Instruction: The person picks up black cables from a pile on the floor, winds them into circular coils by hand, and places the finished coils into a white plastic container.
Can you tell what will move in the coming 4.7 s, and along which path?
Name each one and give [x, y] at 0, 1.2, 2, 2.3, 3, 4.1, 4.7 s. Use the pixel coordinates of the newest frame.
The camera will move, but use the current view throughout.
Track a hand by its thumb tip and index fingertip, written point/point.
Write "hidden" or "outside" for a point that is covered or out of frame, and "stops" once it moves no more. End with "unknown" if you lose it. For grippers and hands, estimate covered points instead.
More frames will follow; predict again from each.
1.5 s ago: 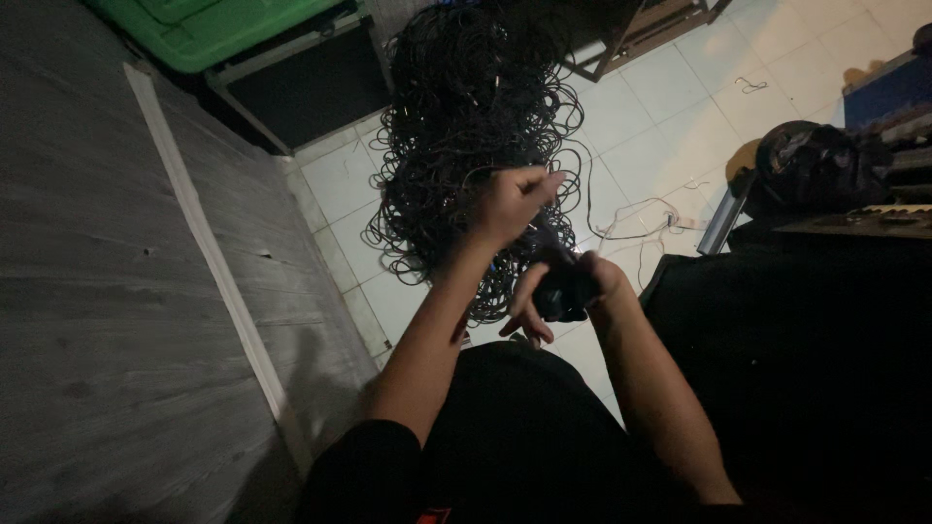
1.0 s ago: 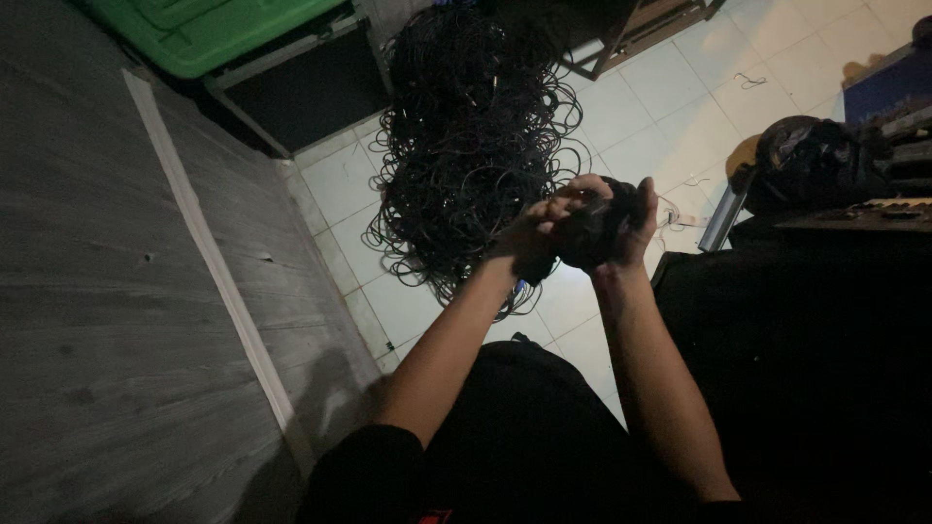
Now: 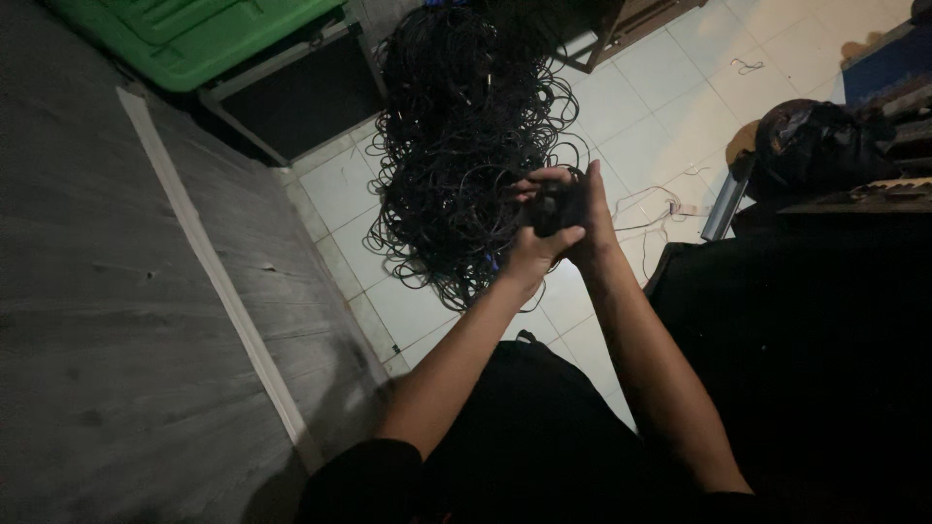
thick black cable coil: [555, 208] [549, 208] [696, 148] [785, 150] [893, 83] outside outside
left hand: [578, 233]/[570, 209] [557, 225]/[543, 195] [717, 182]/[702, 166] [793, 180]/[780, 162] [879, 95]/[891, 91] outside outside
right hand: [601, 160]/[534, 176] [580, 183]/[538, 180] [740, 187]/[717, 182] [834, 182]/[819, 179] [922, 86]/outside outside outside

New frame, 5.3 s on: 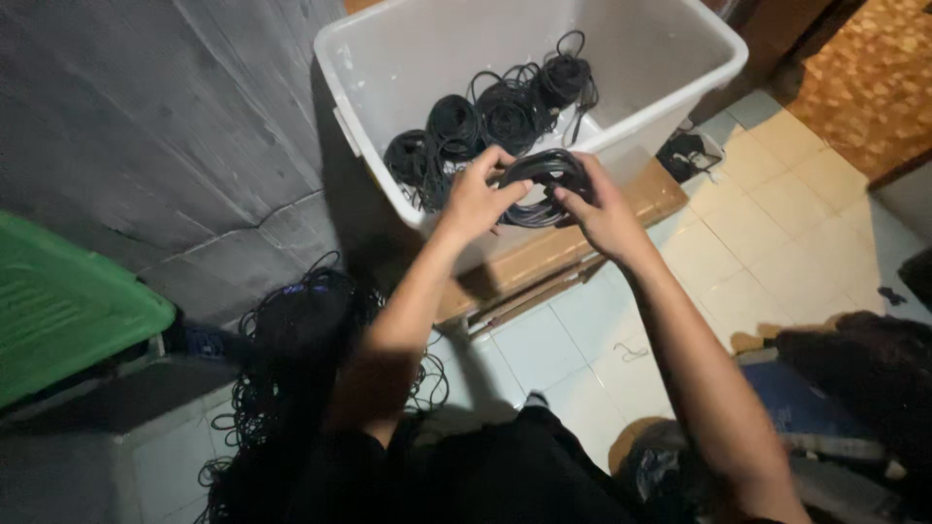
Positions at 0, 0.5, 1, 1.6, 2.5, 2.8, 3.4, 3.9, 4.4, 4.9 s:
thick black cable coil: [542, 189] [520, 76] [507, 86] [501, 154] [476, 147] [466, 149] hidden hidden hidden hidden
left hand: [529, 186]/[517, 168] [508, 82]/[496, 77] [501, 94]/[491, 96] [494, 167]/[484, 163] [462, 155]/[447, 151] [431, 117]/[412, 108] [306, 258]/[257, 248] outside outside outside
right hand: [556, 192]/[560, 160] [531, 88]/[528, 54] [525, 104]/[521, 72] [515, 150]/[508, 131] [480, 146]/[473, 147] [420, 117]/[406, 106] [304, 240]/[267, 228] [299, 502]/[257, 520] outside outside

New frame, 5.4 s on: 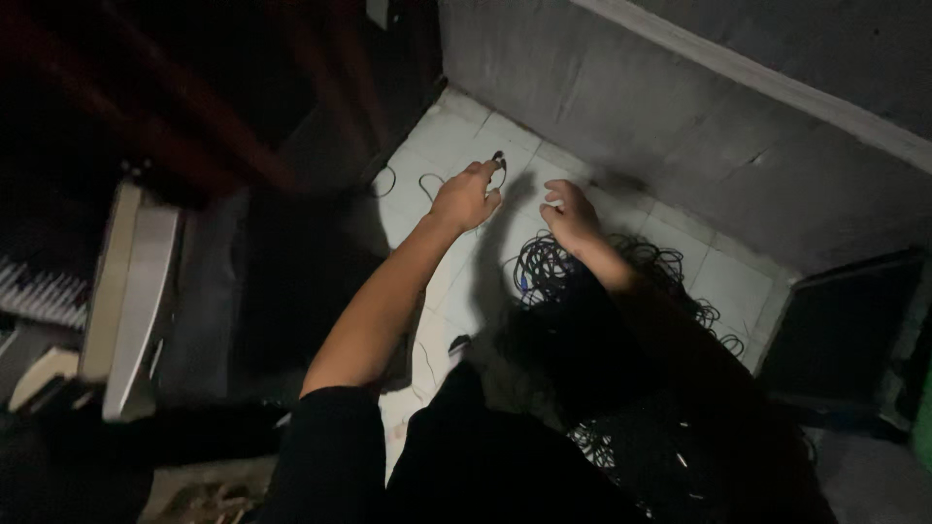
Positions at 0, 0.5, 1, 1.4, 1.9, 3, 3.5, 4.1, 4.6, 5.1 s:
left hand: [496, 194]/[495, 166] [530, 112]/[534, 89] [636, 75]/[644, 64] [717, 60]/[734, 46] [810, 65]/[840, 62] [674, 274]/[681, 303] [511, 179]/[491, 198] [476, 137]/[449, 143] [468, 156]/[445, 154] [476, 178]/[465, 180]
right hand: [543, 207]/[548, 185] [561, 143]/[563, 125] [658, 87]/[670, 73] [719, 78]/[737, 71] [811, 91]/[841, 99] [635, 286]/[630, 313] [479, 170]/[458, 180] [464, 113]/[442, 115] [471, 137]/[452, 135] [476, 164]/[464, 163]

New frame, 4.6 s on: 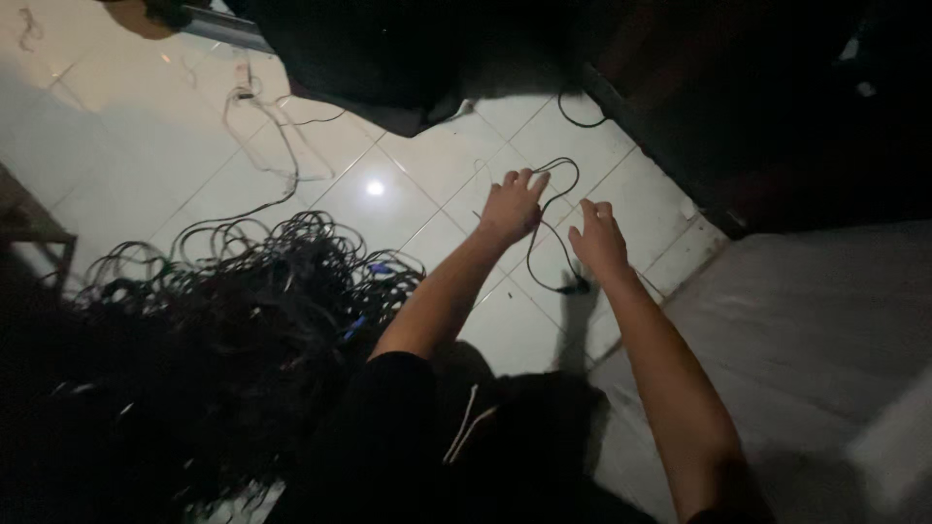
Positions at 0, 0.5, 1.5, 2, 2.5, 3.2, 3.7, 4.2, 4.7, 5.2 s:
thin black power cable: [549, 226] [549, 226] [543, 219] [523, 250] hidden hidden hidden hidden hidden hidden
left hand: [533, 213]/[543, 174] [549, 253]/[552, 238] [545, 278]/[545, 270] [525, 233]/[530, 226] [515, 219]/[521, 213] [245, 69]/[235, 32] [215, 54]/[212, 35] [225, 74]/[218, 57] [25, 50]/outside [87, 95]/[25, 30]
right hand: [571, 230]/[586, 202] [570, 257]/[578, 242] [553, 280]/[555, 282] [503, 285]/[509, 292] [289, 55]/[308, 83] [332, 210]/[395, 196] unknown

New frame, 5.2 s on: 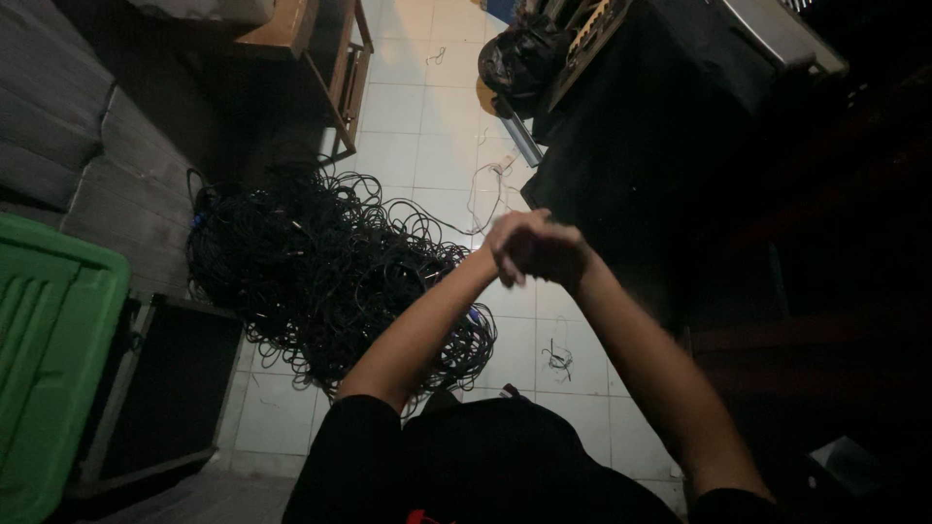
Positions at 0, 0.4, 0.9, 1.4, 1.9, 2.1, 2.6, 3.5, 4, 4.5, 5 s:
thin black power cable: [546, 255] [558, 216] [571, 261] [549, 255] [571, 185] [583, 190] [549, 255] [534, 228] [537, 216] [506, 203] [508, 194]
left hand: [555, 239]/[557, 215] [559, 247]/[558, 239] [531, 226]/[530, 219] [542, 221]/[541, 211] [547, 252]/[541, 245] [541, 243]/[535, 234] [525, 201]/[525, 190] [542, 242]/[544, 219] [536, 217]/[545, 214] [502, 201]/[522, 205] [493, 202]/[499, 194]
right hand: [538, 226]/[505, 249] [542, 179]/[519, 176] [538, 207]/[541, 254] [551, 202]/[510, 261] [585, 147]/[557, 159] [566, 162]/[557, 179] [537, 209]/[524, 265] [566, 168]/[520, 187] [554, 160]/[528, 176] [502, 171]/[489, 189] [490, 181]/[488, 191]

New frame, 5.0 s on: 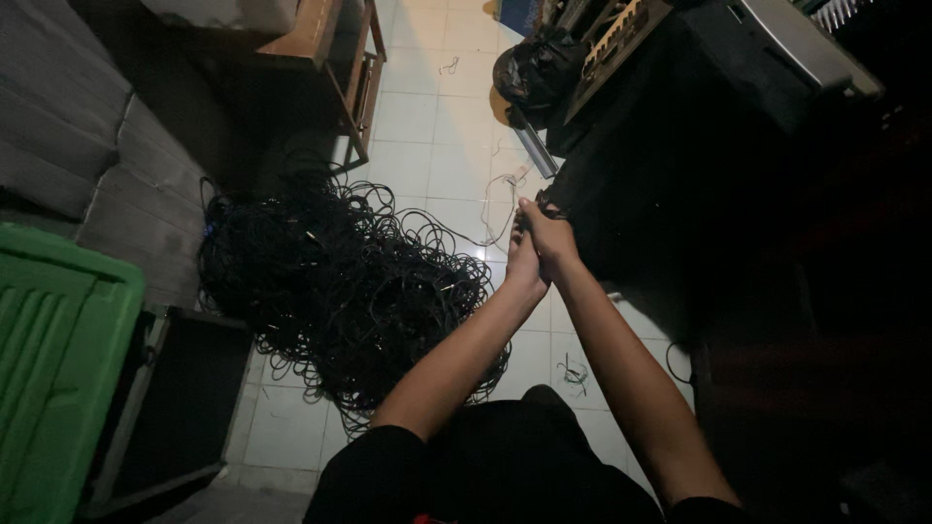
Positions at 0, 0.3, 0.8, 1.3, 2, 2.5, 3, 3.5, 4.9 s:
thin black power cable: [542, 215] [556, 190] [599, 160] [598, 147] [526, 80] [524, 24] outside outside outside
left hand: [525, 223]/[530, 215] [539, 203]/[543, 194] [607, 172]/[587, 155] [608, 159]/[595, 150] [533, 82]/[526, 83] [531, 9]/[531, 27] outside outside outside
right hand: [525, 203]/[522, 213] [545, 186]/[538, 196] [599, 151]/[592, 154] [590, 143]/[587, 144] [550, 90]/[542, 92] [533, 12]/outside outside outside outside

